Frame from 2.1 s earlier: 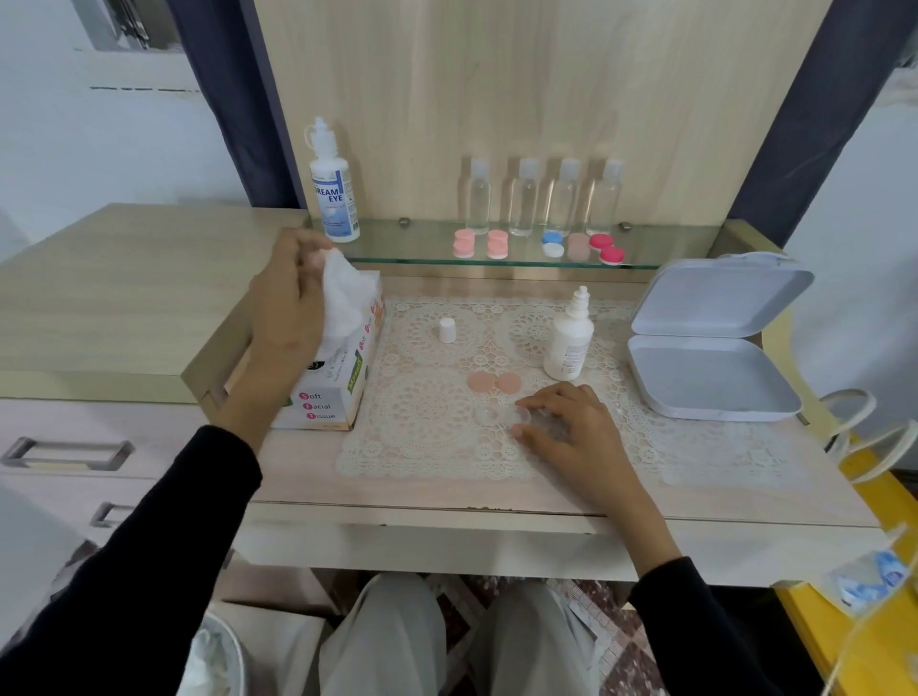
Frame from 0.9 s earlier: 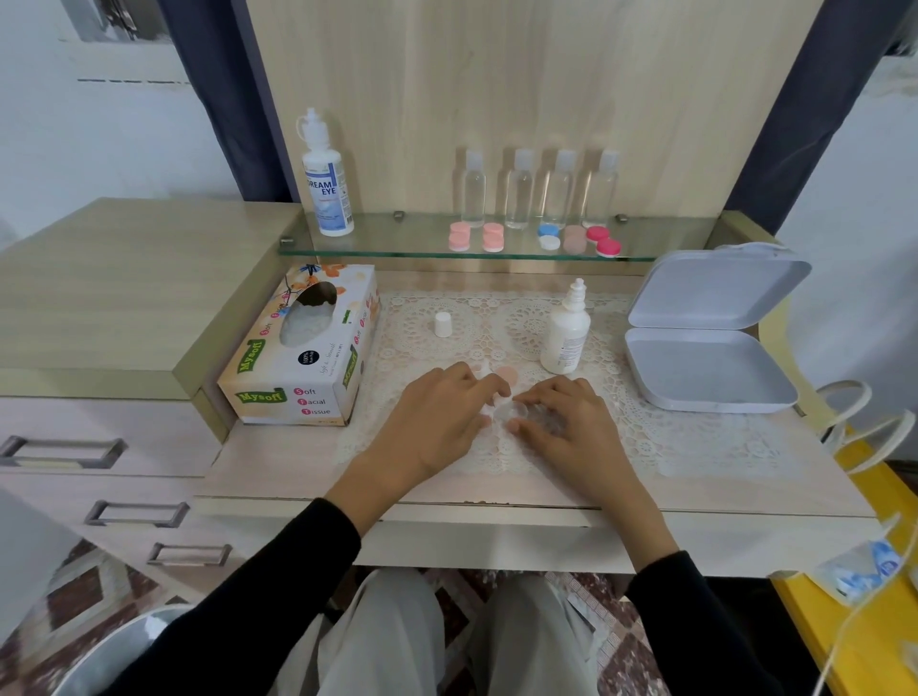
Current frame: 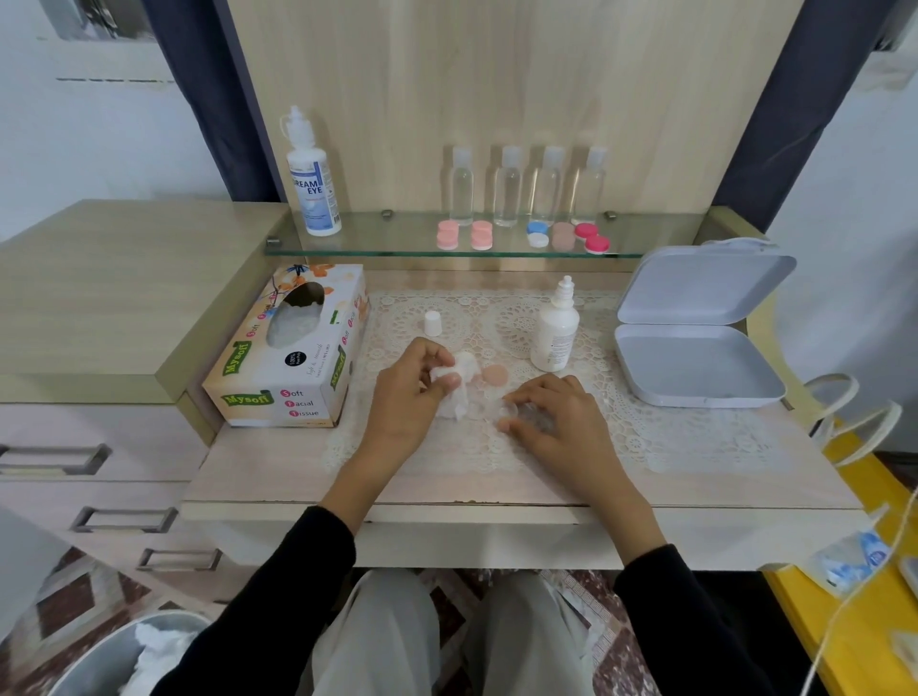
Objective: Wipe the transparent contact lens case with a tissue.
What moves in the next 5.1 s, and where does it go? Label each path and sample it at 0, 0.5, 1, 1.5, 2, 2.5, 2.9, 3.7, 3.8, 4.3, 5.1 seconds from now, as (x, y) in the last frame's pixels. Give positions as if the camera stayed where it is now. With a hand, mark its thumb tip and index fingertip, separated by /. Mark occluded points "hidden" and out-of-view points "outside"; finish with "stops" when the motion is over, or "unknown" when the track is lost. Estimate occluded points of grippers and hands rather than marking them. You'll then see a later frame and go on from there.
white tissue: (455, 386) (475, 404) (476, 400) (457, 390) (484, 410) (481, 407) (463, 377) (541, 386) (533, 388) (501, 395) (503, 397)
transparent contact lens case: (502, 410) (502, 409) (501, 411) (503, 404) (511, 405) (507, 406) (496, 409) (487, 409) (486, 408) (480, 411) (479, 413)
left hand: (456, 378)/(451, 366) (480, 406)/(485, 384) (474, 398)/(488, 388) (452, 398)/(454, 380) (464, 412)/(476, 405) (463, 400)/(470, 397) (449, 383)/(457, 364) (478, 413)/(477, 371) (480, 421)/(478, 376) (483, 419)/(485, 398) (482, 417)/(486, 397)
right hand: (500, 417)/(505, 401) (496, 417)/(504, 402) (496, 416)/(504, 403) (507, 412)/(508, 396) (506, 412)/(506, 392) (504, 415)/(507, 390) (499, 418)/(502, 394) (557, 374)/(554, 367) (547, 379)/(547, 374) (514, 405)/(510, 404) (500, 410)/(505, 408)

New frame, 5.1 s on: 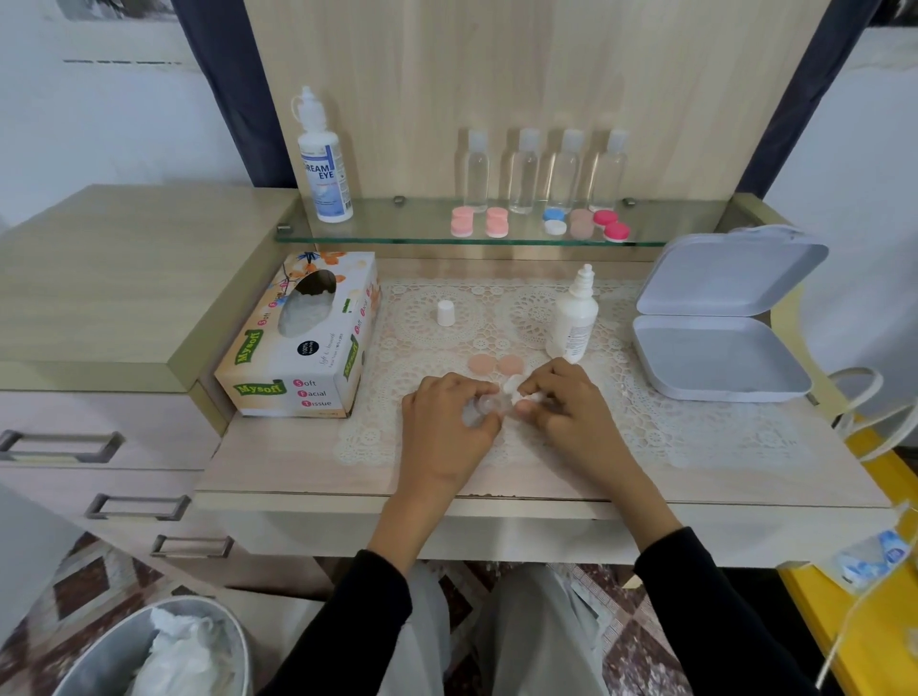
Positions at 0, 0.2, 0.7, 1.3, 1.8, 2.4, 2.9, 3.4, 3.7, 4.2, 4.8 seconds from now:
white tissue: (519, 389) (531, 378) (525, 397) (556, 377) (512, 398) (565, 379) (521, 400) (547, 408) (563, 396) (548, 394) (434, 401)
left hand: (498, 409)/(502, 389) (503, 408)/(503, 387) (501, 413)/(501, 388) (507, 413)/(503, 388) (509, 407)/(501, 388) (508, 410)/(503, 382) (507, 405)/(506, 374) (505, 411)/(504, 375) (501, 407)/(497, 379) (498, 403)/(492, 375) (358, 438)/(363, 412)
right hand: (515, 402)/(521, 400) (535, 376)/(531, 378) (513, 413)/(519, 398) (533, 378)/(537, 362) (514, 410)/(505, 391) (542, 373)/(566, 368) (534, 391)/(511, 375) (534, 399)/(532, 385) (544, 379)/(547, 380) (553, 386)/(540, 373) (456, 400)/(445, 390)

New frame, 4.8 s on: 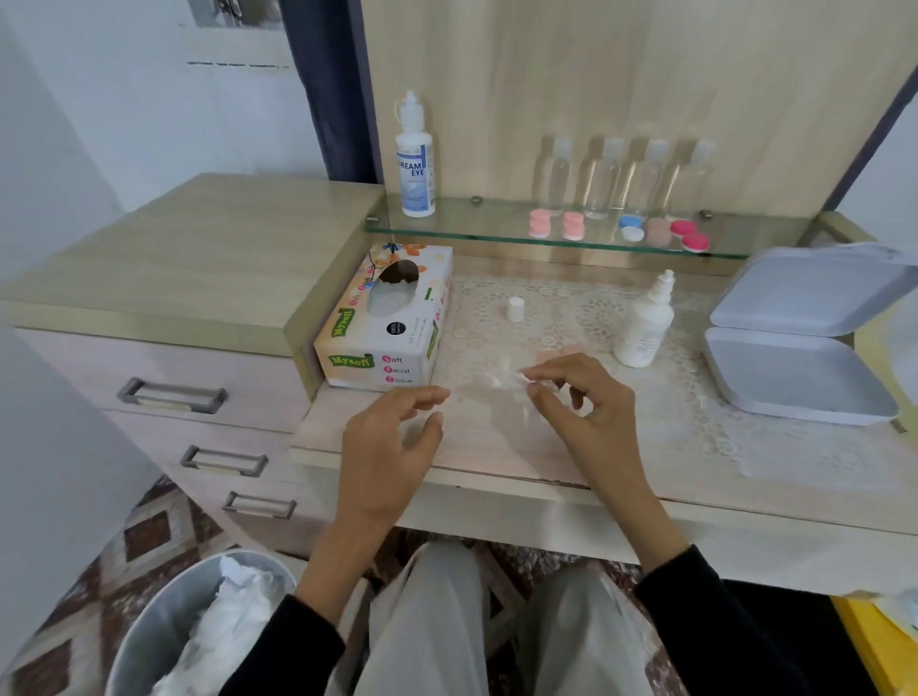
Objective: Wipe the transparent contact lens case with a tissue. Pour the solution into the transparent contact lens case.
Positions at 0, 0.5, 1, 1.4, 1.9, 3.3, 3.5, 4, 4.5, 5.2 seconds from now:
white tissue: (516, 385) (310, 438) (138, 554) (169, 652) (162, 636) hidden hidden hidden hidden hidden
small white solution bottle: (645, 324) (645, 324) (645, 324) (645, 324) (645, 324) (645, 324) (645, 324) (646, 320) (605, 341) (594, 362)
left hand: (437, 414)/(443, 390) (234, 458)/(241, 437) (91, 565)/(103, 539) (99, 614)/(119, 588) (138, 559)/(156, 535) (562, 403)/(551, 372) (563, 401)/(554, 377) stops
right hand: (531, 388)/(523, 377) (343, 432)/(328, 424) (177, 545)/(152, 545) (190, 624)/(170, 615) (173, 551)/(163, 544) (580, 411)/(583, 380) (581, 408)/(580, 382) (610, 337)/(663, 297) (607, 359)/(617, 321) (621, 346)/(608, 332)

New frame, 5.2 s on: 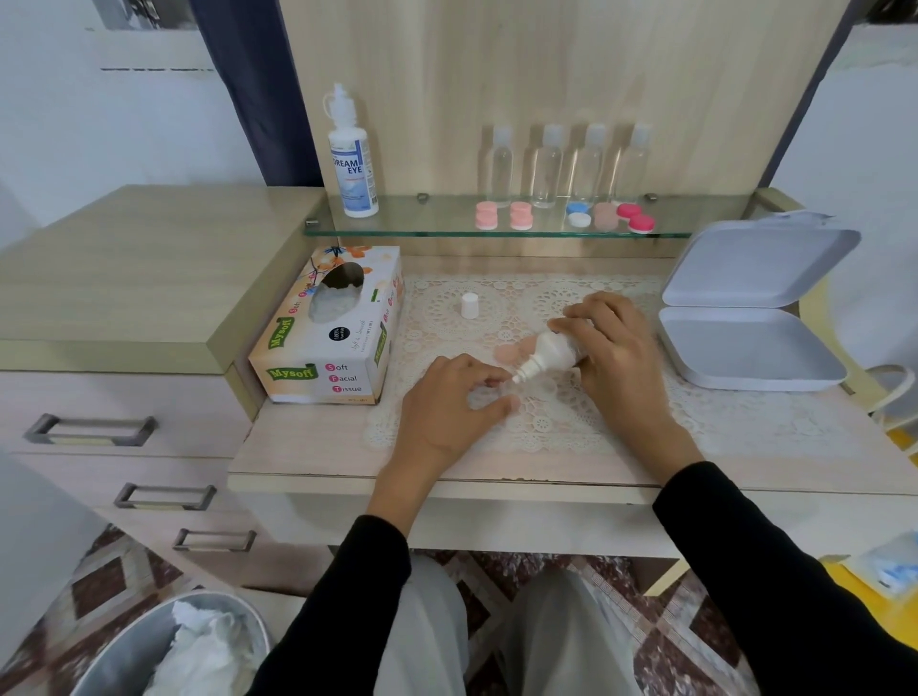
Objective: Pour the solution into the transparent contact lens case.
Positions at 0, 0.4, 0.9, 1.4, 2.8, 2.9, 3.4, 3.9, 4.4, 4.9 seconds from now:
small white solution bottle: (552, 352) (555, 355) (555, 356) (556, 356) (579, 357) (578, 358) (582, 356) (608, 308) stops
right hand: (578, 334)/(563, 320) (585, 330)/(566, 321) (592, 328)/(568, 320) (590, 327)/(568, 323) (601, 324)/(592, 324) (603, 324)/(592, 326) (598, 340)/(589, 328) (577, 337)/(609, 299) (572, 333)/(601, 311) (570, 365)/(589, 350)

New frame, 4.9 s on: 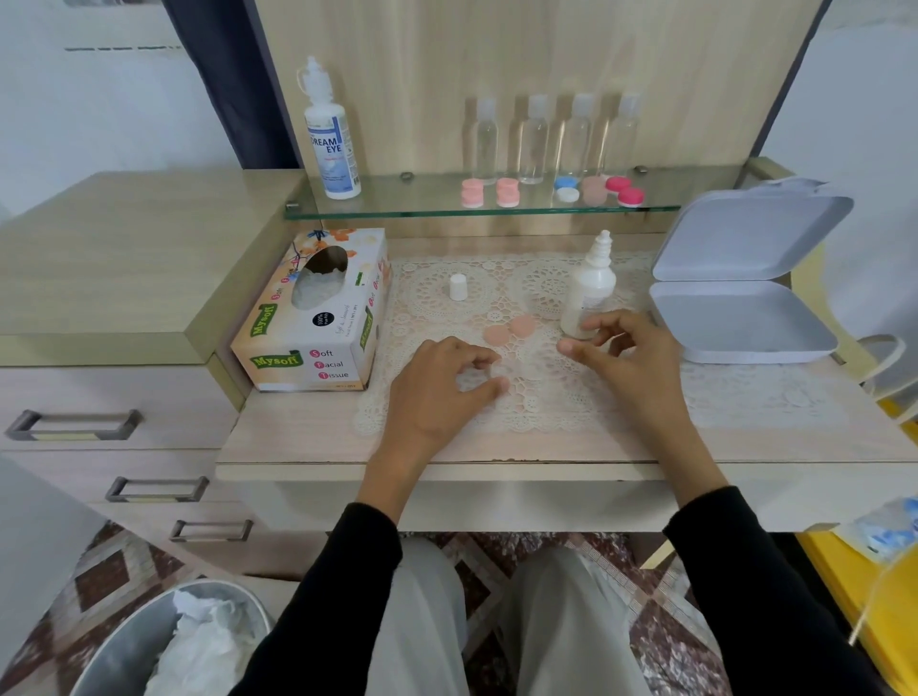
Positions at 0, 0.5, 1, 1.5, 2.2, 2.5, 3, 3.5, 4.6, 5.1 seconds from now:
pale pink lens case cap: (496, 336) (496, 336) (496, 336) (484, 349) (503, 366) stops
left hand: (511, 377)/(500, 353) (510, 376)/(501, 352) (475, 356)/(484, 319) (488, 345)/(494, 339) (511, 374)/(506, 356) (509, 375)/(508, 356) (516, 377)/(514, 353) (512, 381)/(523, 356) (524, 378)/(511, 356) (522, 378)/(505, 356)
right hand: (560, 343)/(579, 328) (526, 381)/(528, 352) stops

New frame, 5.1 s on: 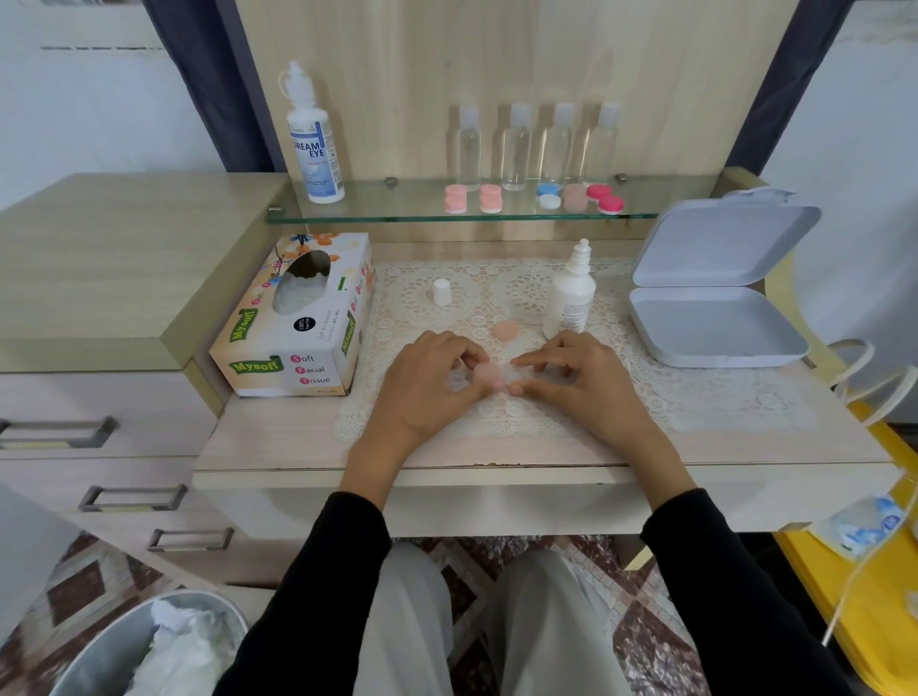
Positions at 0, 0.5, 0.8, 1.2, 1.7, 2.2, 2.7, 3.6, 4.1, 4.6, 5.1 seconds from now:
pale pink lens case cap: (505, 330) (505, 330) (505, 330) (505, 330) (505, 330) (505, 330) (505, 330) (515, 345) (513, 372) stops
right hand: (507, 385)/(511, 360) (509, 384)/(511, 359) (507, 385)/(511, 359) (508, 386)/(510, 360) (507, 386)/(511, 361) (508, 385)/(510, 359) (511, 367)/(513, 352) (519, 343)/(514, 340) (514, 376)/(507, 361) (506, 378)/(515, 368) (517, 379)/(518, 367)

